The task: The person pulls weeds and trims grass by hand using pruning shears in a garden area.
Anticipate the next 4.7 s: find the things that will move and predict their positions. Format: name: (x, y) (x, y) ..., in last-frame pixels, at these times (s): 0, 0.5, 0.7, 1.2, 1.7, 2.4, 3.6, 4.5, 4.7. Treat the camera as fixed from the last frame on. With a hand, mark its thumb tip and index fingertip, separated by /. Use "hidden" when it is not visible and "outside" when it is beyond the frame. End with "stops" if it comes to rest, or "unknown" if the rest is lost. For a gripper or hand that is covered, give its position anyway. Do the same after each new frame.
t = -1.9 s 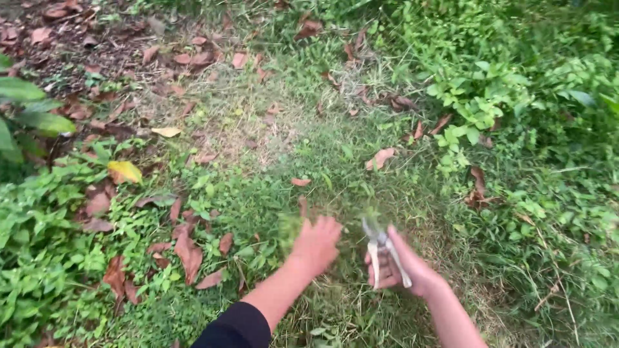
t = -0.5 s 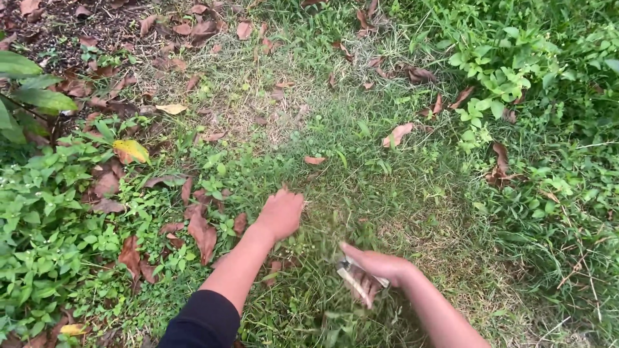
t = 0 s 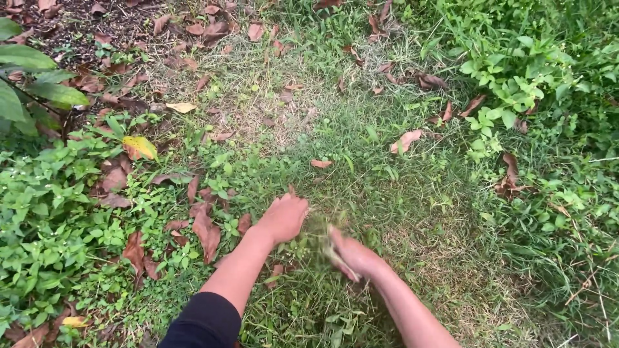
white-handled pruning shears: (339, 257) (335, 225) (345, 252) (344, 238) (335, 243) (354, 238) (331, 258) (319, 255) (334, 265)
left hand: (303, 211)/(301, 212) (300, 208)/(300, 206) (296, 208)/(299, 206) (296, 210)/(298, 208) (293, 211)/(299, 202) (321, 209)/(304, 190) (280, 219)/(280, 210) (292, 230)/(293, 222) (286, 232)/(290, 225)
right hand: (337, 222)/(323, 250) (335, 194)/(335, 227) (343, 214)/(337, 253) (337, 204)/(341, 237) (326, 202)/(326, 232) (357, 209)/(345, 237) (315, 228)/(315, 261) (319, 216)/(310, 239) (330, 228)/(335, 268)

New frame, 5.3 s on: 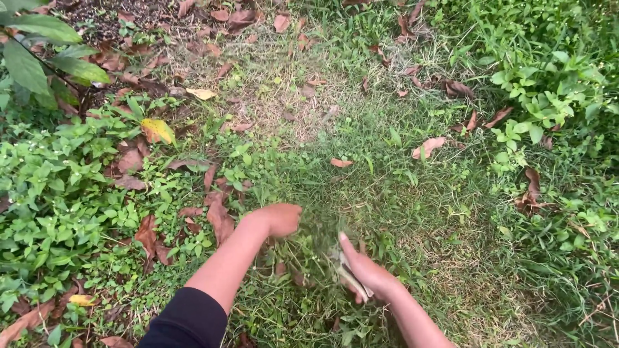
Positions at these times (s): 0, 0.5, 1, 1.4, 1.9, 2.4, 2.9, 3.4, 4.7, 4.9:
white-handled pruning shears: (347, 271) (320, 285) (407, 234) (382, 240) (389, 263) (337, 265) (338, 276) (324, 283) (323, 232) (325, 223)
left hand: (289, 226)/(293, 223) (283, 218)/(284, 217) (354, 302)/(359, 273) (384, 230)/(382, 232) (350, 236)/(341, 215) (299, 237)/(301, 234) (297, 237)/(298, 233) (290, 229)/(287, 226) (297, 214)/(301, 203) (296, 214)/(300, 204)
right hand: (343, 235)/(346, 276) (314, 241)/(318, 279) (417, 212)/(411, 254) (404, 213)/(363, 247) (400, 235)/(383, 280) (339, 230)/(329, 276) (338, 241)/(332, 290) (318, 249)/(319, 288) (328, 200)/(313, 234) (328, 195)/(324, 226)

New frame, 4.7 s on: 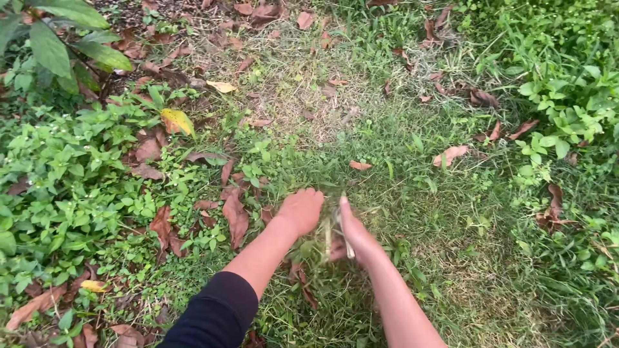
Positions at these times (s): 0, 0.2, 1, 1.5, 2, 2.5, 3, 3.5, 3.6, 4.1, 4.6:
white-handled pruning shears: (338, 230) (339, 221) (340, 254) (343, 224) (380, 230) (408, 227) (367, 227) (369, 223) (367, 237) (362, 232) (352, 220)
left hand: (312, 211)/(316, 200) (310, 210)/(314, 200) (303, 196)/(303, 194) (294, 193)/(295, 191) (344, 217)/(340, 194) (360, 222)/(367, 206) (341, 186)/(340, 184) (337, 191)/(339, 188) (339, 189)/(339, 188) (332, 186)/(333, 187) (326, 188)/(327, 190)
right hand: (344, 198)/(327, 231) (344, 193)/(337, 224) (345, 216)/(332, 263) (341, 192)/(337, 225) (396, 209)/(370, 248) (429, 207)/(392, 237) (377, 196)/(356, 235) (379, 197)/(366, 231) (377, 202)/(360, 240) (370, 198)/(357, 233) (362, 192)/(350, 225)

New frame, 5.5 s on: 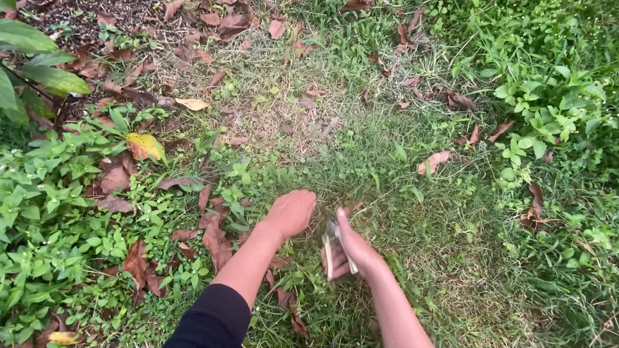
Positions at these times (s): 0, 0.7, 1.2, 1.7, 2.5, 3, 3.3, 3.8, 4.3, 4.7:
white-handled pruning shears: (335, 246) (333, 284) (385, 196) (336, 266) (350, 227) (350, 231) (346, 257) (367, 236) (363, 223) (353, 217)
left hand: (311, 204)/(309, 205) (276, 186)/(280, 158) (229, 185)/(227, 173) (333, 190)/(343, 184) (335, 199)/(337, 192) (316, 197)/(322, 187) (318, 190)/(324, 175) (336, 194)/(336, 179) (327, 194)/(337, 183) (326, 192)/(336, 185)
right hand: (341, 213)/(326, 241) (330, 250)/(333, 292) (382, 191)/(391, 234) (336, 237)/(333, 270) (361, 193)/(346, 225) (358, 197)/(339, 230) (342, 221)/(339, 256) (374, 207)/(358, 245) (364, 189)/(363, 224) (359, 184)/(348, 217)

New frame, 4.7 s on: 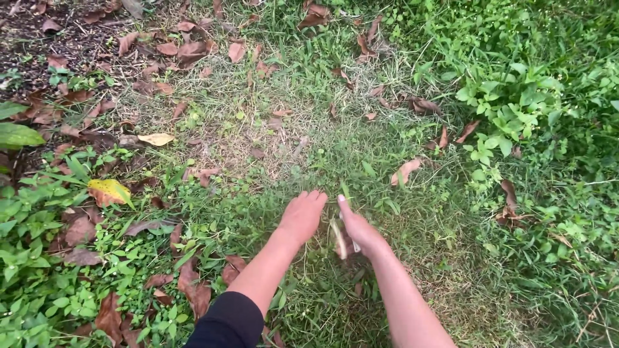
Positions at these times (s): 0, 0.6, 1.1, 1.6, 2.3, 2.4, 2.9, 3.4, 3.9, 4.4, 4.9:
white-handled pruning shears: (341, 233) (330, 244) (327, 229) (343, 270) (329, 243) (329, 240) (325, 247) (335, 262) (331, 265) (324, 257) (310, 274)
left hand: (312, 211)/(321, 202) (305, 212)/(314, 202) (302, 208)/(306, 203) (293, 201)/(299, 175) (298, 217)/(302, 207) (297, 220)/(302, 208) (292, 219)/(299, 207) (289, 220)/(296, 209) (283, 217)/(290, 210) (279, 221)/(287, 212) (269, 230)/(272, 222)
right hand: (344, 199)/(337, 232) (336, 208)/(326, 235) (334, 197)/(318, 219) (340, 233)/(335, 274) (327, 207)/(321, 244) (328, 203)/(320, 237) (323, 209)/(317, 247) (332, 224)/(330, 264) (324, 227)/(321, 263) (321, 225)/(319, 262) (297, 244)/(297, 275)

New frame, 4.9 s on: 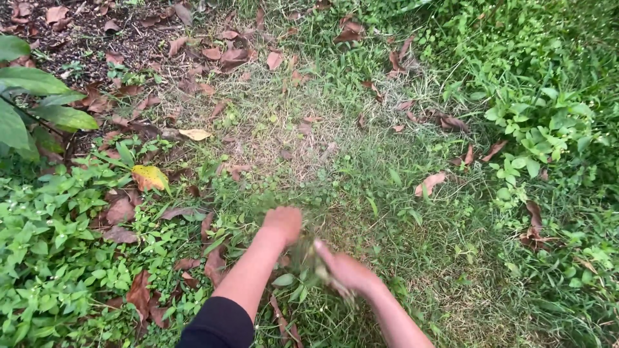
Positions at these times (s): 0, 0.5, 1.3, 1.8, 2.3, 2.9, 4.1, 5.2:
white-handled pruning shears: (329, 274) (321, 256) (366, 258) (368, 235) (352, 242) (340, 248) (346, 243) (315, 213)
left hand: (291, 227)/(294, 220) (341, 233)/(338, 223) (298, 208)/(297, 205) (277, 205)/(269, 197) (322, 202)/(320, 192) (308, 205)/(310, 197) (314, 205)/(320, 181) (292, 187)/(287, 187)
right hand: (318, 243)/(316, 273) (334, 249)/(341, 268) (365, 261)/(353, 247) (364, 227)/(356, 232) (357, 214)/(339, 240) (343, 219)/(331, 252) (348, 216)/(337, 251) (313, 180)/(309, 211)

